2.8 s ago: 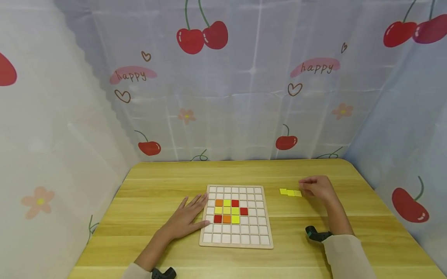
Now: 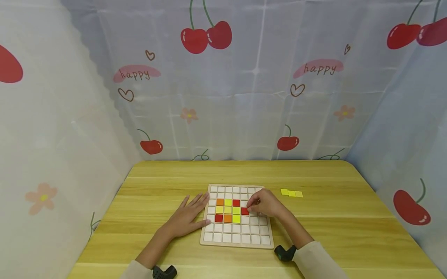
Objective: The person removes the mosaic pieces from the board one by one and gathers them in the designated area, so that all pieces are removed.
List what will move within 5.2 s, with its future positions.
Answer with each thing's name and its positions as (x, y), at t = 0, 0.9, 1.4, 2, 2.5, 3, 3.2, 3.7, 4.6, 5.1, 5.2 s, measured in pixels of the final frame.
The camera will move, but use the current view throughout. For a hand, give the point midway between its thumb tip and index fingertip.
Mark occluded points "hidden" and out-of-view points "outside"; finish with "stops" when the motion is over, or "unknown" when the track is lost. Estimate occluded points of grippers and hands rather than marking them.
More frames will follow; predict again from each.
red square mosaic tile: (245, 211) (245, 212) (245, 211) (254, 202) (262, 196) (268, 192) (271, 191) (276, 188) (292, 184) (298, 185) (298, 186)
right hand: (249, 209) (248, 208) (248, 208) (258, 199) (266, 193) (271, 189) (274, 187) (280, 184) (295, 180) (302, 181) (303, 182)

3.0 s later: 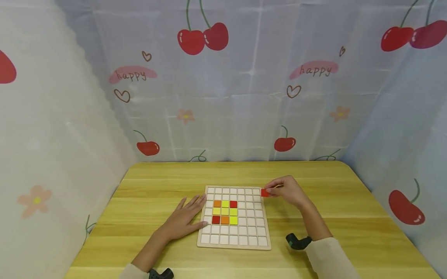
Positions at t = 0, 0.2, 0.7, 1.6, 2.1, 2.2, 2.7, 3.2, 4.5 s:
red square mosaic tile: (265, 193) (268, 191) (273, 189) (288, 185) (294, 186) (295, 186) (300, 188) (304, 191) (304, 195)
right hand: (268, 189) (271, 188) (277, 185) (292, 181) (298, 182) (300, 182) (304, 184) (308, 188) (308, 191)

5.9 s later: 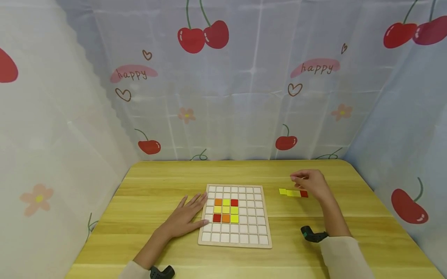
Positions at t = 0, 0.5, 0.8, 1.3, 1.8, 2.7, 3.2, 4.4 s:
right hand: (293, 177) (279, 180) (270, 184) (259, 191) (248, 198) (239, 201) (239, 201) (246, 201)

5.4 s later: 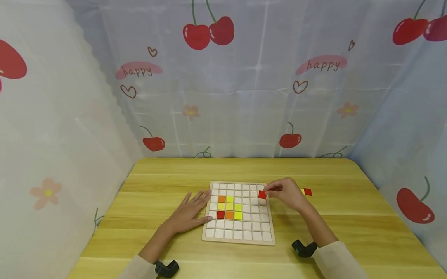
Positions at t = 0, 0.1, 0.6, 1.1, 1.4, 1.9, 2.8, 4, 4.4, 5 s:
red square mosaic tile: (263, 195) (265, 193) (277, 188) (290, 183) (297, 181) (308, 181) (318, 186) (317, 192) stops
right hand: (267, 192) (269, 191) (282, 185) (295, 181) (302, 179) (314, 177) (323, 183) (322, 188) (321, 185) (304, 178)

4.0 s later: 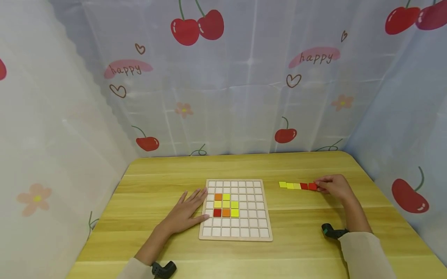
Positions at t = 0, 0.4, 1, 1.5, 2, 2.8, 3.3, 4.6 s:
right hand: (317, 182) (317, 179) (300, 173) (282, 177) (267, 185) (248, 198) (242, 202) (239, 203)

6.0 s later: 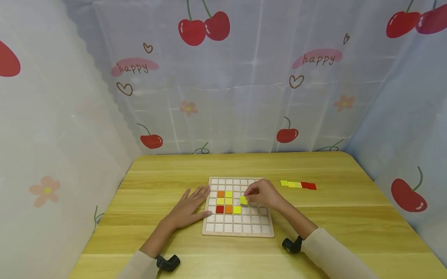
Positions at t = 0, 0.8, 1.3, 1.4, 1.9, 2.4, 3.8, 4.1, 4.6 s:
yellow square mosaic tile: (244, 200) (257, 195) (266, 190) (268, 189) (275, 186) (284, 183) (286, 192) stops
right hand: (248, 198) (261, 193) (270, 186) (272, 186) (279, 183) (288, 180) (290, 189) stops

